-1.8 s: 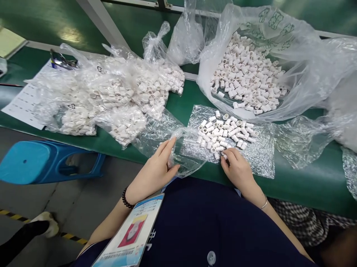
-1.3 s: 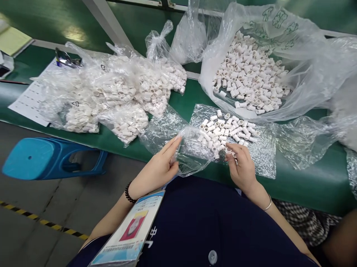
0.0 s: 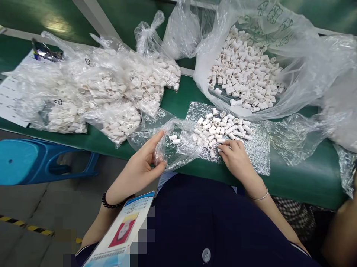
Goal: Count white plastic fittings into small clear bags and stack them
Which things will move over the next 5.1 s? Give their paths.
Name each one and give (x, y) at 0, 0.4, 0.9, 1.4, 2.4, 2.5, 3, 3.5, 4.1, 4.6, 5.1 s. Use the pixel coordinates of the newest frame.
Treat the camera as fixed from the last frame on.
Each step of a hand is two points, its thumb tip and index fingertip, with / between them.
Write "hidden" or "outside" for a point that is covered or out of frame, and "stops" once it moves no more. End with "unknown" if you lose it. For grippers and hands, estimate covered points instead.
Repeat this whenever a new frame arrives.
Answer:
white plastic fitting: (219, 150) (207, 144) hidden hidden hidden hidden hidden hidden hidden hidden hidden
left hand: (167, 161)/(166, 129) (173, 162)/(173, 131) (159, 154)/(149, 123) (166, 159)/(164, 128) (162, 153)/(155, 125) (161, 154)/(154, 125) (169, 162)/(165, 131) (161, 156)/(154, 124) (166, 160)/(163, 127) (159, 157)/(154, 125) (165, 160)/(161, 127)
right hand: (221, 151)/(217, 149) (209, 149)/(204, 143) (209, 154)/(209, 148) (214, 153)/(209, 150) (205, 155)/(198, 153) (203, 158)/(195, 158) (180, 155)/(166, 152) (216, 144)/(213, 143) (204, 150)/(194, 145) (214, 139)/(211, 135) (208, 140)/(205, 133)

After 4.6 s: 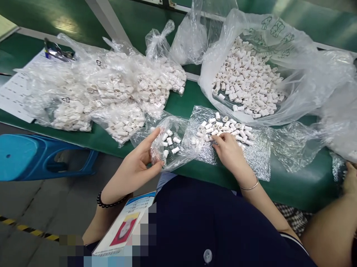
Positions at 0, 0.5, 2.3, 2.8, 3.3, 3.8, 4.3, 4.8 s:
small clear plastic bag: (170, 141) (174, 143) (162, 138) (166, 138) (163, 138) (163, 139) (166, 142) (163, 138)
left hand: (164, 158)/(161, 126) (170, 161)/(167, 128) (153, 153)/(139, 121) (161, 153)/(150, 123) (155, 154)/(142, 124) (158, 153)/(147, 122) (164, 156)/(155, 125) (155, 153)/(142, 121)
right hand: (216, 143)/(213, 138) (212, 144)/(209, 136) (200, 143)/(197, 140) (201, 143)/(198, 138) (202, 130)/(197, 128) (207, 130)/(202, 129) (194, 144)/(189, 140) (208, 147)/(205, 146)

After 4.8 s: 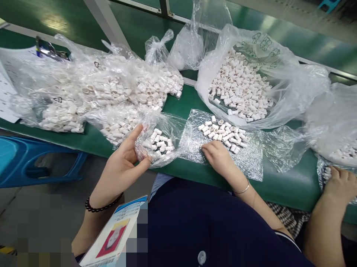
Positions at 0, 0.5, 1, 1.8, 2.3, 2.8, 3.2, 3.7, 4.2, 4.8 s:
small clear plastic bag: (162, 139) (166, 145) (166, 145) (167, 146) (168, 144) stops
white plastic fitting: hidden hidden hidden hidden (214, 138) (203, 139) hidden hidden hidden hidden
left hand: (153, 154)/(141, 122) (165, 160)/(158, 129) (162, 162)/(155, 129) (163, 163)/(157, 129) (164, 160)/(159, 127) (167, 161)/(163, 129) stops
right hand: (205, 149)/(202, 148) (214, 143)/(213, 137) (225, 146)/(225, 144) (199, 145)/(195, 134) (214, 142)/(213, 140) (199, 148)/(193, 143) (206, 139)/(204, 135) (203, 140)/(199, 136) (212, 147)/(211, 143) (229, 145)/(226, 145)

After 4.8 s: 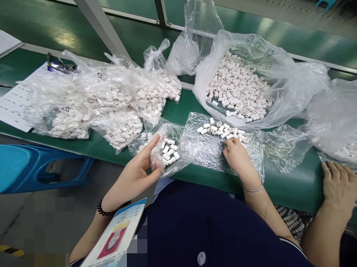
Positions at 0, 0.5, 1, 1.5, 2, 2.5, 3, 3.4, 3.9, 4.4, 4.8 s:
white plastic fitting: hidden hidden (238, 149) (189, 147) hidden hidden hidden hidden hidden hidden hidden
white plastic fitting: hidden hidden hidden hidden (232, 139) (221, 139) hidden hidden hidden hidden hidden
right hand: (228, 146)/(225, 146) (198, 149)/(195, 141) (234, 148)/(233, 146) (192, 156)/(191, 156) (229, 140)/(230, 134) (216, 144)/(215, 136) (216, 139)/(217, 134) (218, 137)/(217, 133) (196, 138)/(193, 130) (209, 133)/(203, 130) (196, 136)/(193, 132)

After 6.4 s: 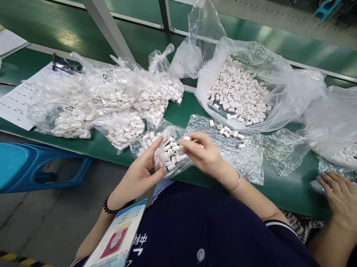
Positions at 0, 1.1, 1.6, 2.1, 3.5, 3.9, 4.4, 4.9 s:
right hand: (187, 148)/(178, 140) (206, 145)/(205, 138) (231, 144)/(234, 144) (231, 138)/(230, 133) (224, 138)/(226, 128) (216, 135)/(221, 127) (213, 129)/(209, 127) (216, 130)/(216, 128)

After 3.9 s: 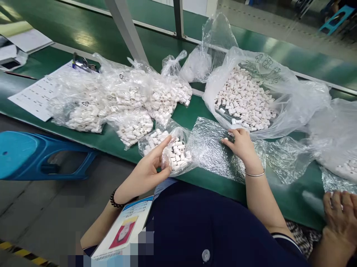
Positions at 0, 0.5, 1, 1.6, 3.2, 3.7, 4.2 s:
small clear plastic bag: (174, 151) (171, 150) (171, 150) (170, 152) outside (316, 217) (232, 166)
left hand: (172, 164)/(170, 134) (171, 165)/(171, 133) (171, 163)/(172, 133) (175, 172)/(168, 165) unknown
right hand: (220, 138)/(225, 131) (219, 131)/(215, 129) (221, 133)/(220, 131) (191, 137)/(193, 142) outside/(333, 157) outside (234, 148)/(237, 138)

